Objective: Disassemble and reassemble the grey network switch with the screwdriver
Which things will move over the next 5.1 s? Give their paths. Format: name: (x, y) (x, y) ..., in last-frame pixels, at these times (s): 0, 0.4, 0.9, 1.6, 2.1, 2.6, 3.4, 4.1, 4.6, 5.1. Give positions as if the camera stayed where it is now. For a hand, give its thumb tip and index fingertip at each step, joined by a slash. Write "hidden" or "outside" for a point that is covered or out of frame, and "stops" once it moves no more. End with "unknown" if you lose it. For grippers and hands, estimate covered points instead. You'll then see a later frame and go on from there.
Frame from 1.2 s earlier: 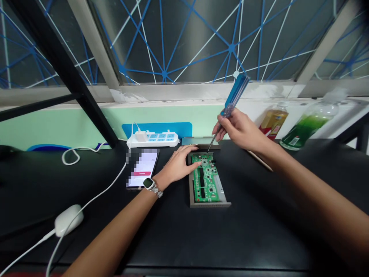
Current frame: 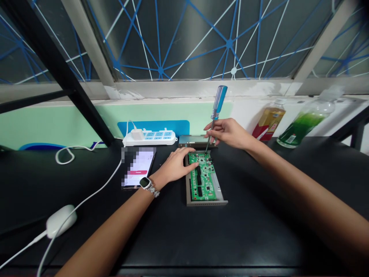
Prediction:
blue-handled screwdriver: (216, 114) (215, 115) (217, 116) (217, 115) (212, 114) (216, 112) (214, 109) (316, 112) (225, 135) (205, 148)
grey switch base with green circuit board: (204, 178) (204, 179) (204, 179) (204, 179) (204, 179) (204, 179) (202, 178) (213, 213) (200, 202) (200, 202)
left hand: (198, 164)/(197, 151) (199, 164)/(197, 151) (199, 164)/(197, 152) (200, 158)/(199, 147) (211, 144)/(213, 146) (210, 145)/(215, 146) (188, 157)/(199, 157) (244, 189)/(234, 188) (186, 164)/(177, 180) (155, 155)/(158, 156)
right hand: (203, 133)/(205, 134) (203, 135)/(208, 136) (203, 134)/(204, 134) (203, 130)/(207, 135) (207, 119)/(207, 116) (206, 115)/(217, 109) (206, 114)/(211, 113) (295, 114)/(296, 115) (212, 136)/(213, 137) (200, 147)/(200, 147)

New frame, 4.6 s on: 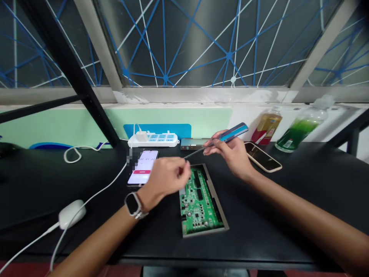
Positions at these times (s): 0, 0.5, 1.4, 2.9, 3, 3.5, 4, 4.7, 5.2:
blue-handled screwdriver: (224, 138) (205, 150) (223, 146) (227, 131) (227, 122) (211, 128) (211, 129) (204, 129) (207, 129)
small black screw: hidden (165, 167) (175, 164) (185, 163) (190, 162) (203, 161) (202, 162) hidden hidden
left hand: (188, 165)/(180, 179) (159, 156)/(162, 156) (175, 166)/(176, 166) (186, 165)/(187, 165) (191, 164)/(192, 164) (203, 161)/(205, 161) (203, 162)/(204, 162) (205, 162)/(204, 163) (206, 163)/(207, 162)
right hand: (212, 139)/(213, 139) (201, 149)/(201, 149) (218, 145)/(220, 145) (211, 140)/(211, 130) (208, 136)/(206, 137) (201, 141)/(203, 147) (201, 142)/(201, 148) (199, 151)/(201, 149) (199, 152)/(203, 153)

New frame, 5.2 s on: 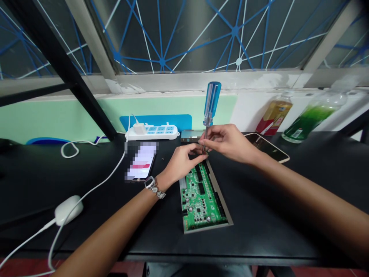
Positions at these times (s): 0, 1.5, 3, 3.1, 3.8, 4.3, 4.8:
blue-handled screwdriver: (209, 118) (202, 118) (208, 120) (207, 120) (215, 131) (224, 133) (194, 149)
left hand: (207, 155)/(208, 154) (206, 153)/(207, 153) (193, 155)/(194, 152) (185, 159)/(183, 158) (164, 160)/(165, 159) (167, 155)/(167, 155) (160, 156)/(163, 157)
right hand: (200, 144)/(204, 145) (199, 142)/(204, 143) (193, 130)/(197, 132) (193, 130)/(198, 138) (193, 133)/(195, 140) (202, 133)/(204, 141) (178, 152)/(177, 155)

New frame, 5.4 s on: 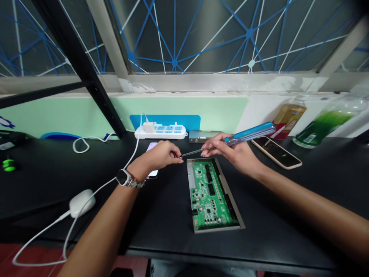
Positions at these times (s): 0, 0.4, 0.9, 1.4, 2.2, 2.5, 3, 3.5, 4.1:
blue-handled screwdriver: (232, 140) (236, 138) (236, 137) (238, 137) (231, 117) (220, 121) (208, 119) (203, 119) (200, 119)
small black screw: (181, 156) (183, 156) (185, 157) (185, 157) (196, 158) (198, 158) (196, 159) (195, 163) (195, 162)
left hand: (183, 163)/(182, 161) (184, 160)/(183, 160) (184, 160)/(184, 160) (185, 160)/(184, 161) (197, 160)/(197, 159) (198, 159)/(198, 161) (199, 159)/(198, 159) (201, 155)/(200, 155) (201, 153)/(201, 152)
right hand: (213, 141)/(210, 148) (215, 139)/(215, 147) (216, 140)/(216, 147) (215, 139)/(215, 146) (209, 133)/(206, 141) (203, 139)/(202, 147) (194, 140)/(198, 145) (194, 142)/(199, 142) (193, 143)/(197, 141)

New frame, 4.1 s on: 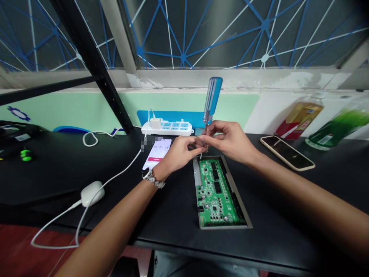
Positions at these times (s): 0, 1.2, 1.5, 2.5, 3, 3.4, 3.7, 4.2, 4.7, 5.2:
blue-handled screwdriver: (209, 115) (209, 115) (210, 116) (208, 113) (210, 112) (262, 172) (291, 204) (293, 215) stops
grey switch base with green circuit board: (219, 192) (219, 192) (219, 192) (219, 192) (219, 192) (215, 193) (218, 195) (231, 185) (207, 134) (210, 156)
grey metal switch cover: (199, 132) (199, 132) (199, 132) (199, 132) (199, 132) (199, 132) (199, 132) (199, 132) (214, 138) (236, 148)
left hand: (208, 150)/(208, 149) (208, 148)/(212, 148) (209, 149)/(211, 147) (206, 148)/(212, 150) (205, 148)/(210, 148) (231, 186)/(242, 185) (225, 186)/(234, 182) (231, 169)/(227, 166) (195, 125)/(194, 123) (210, 142)/(205, 135)
right hand: (201, 139)/(204, 138) (202, 137)/(204, 137) (203, 136)/(208, 138) (198, 116)/(199, 106) (200, 106)/(203, 105) unknown

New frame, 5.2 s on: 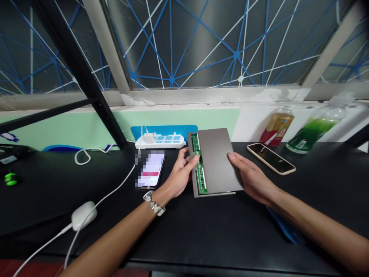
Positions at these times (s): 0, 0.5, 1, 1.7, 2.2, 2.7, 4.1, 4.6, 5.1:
blue-handled screwdriver: (278, 219) (278, 219) (278, 219) (278, 219) (278, 219) (278, 219) (305, 191) (297, 196) (296, 201)
grey switch base with green circuit board: (199, 168) (199, 167) (198, 168) (210, 156) (211, 167) (215, 164) stops
grey metal switch cover: (219, 160) (220, 162) (218, 164) (214, 163) (206, 180) (216, 180) stops
left hand: (200, 155)/(195, 148) (200, 156)/(196, 149) (203, 158)/(198, 150) (183, 157)/(183, 155) (183, 169)/(183, 171) (191, 160)/(191, 153) (214, 163)/(216, 166) (213, 161)/(216, 164) (212, 161)/(214, 163)
right hand: (229, 155)/(219, 153) (230, 157)/(220, 154) (227, 160)/(217, 156) (230, 173)/(221, 159) (225, 179)/(209, 169) (258, 183)/(249, 170) (254, 170)/(235, 173) (247, 172)/(230, 178) (247, 174)/(230, 176)

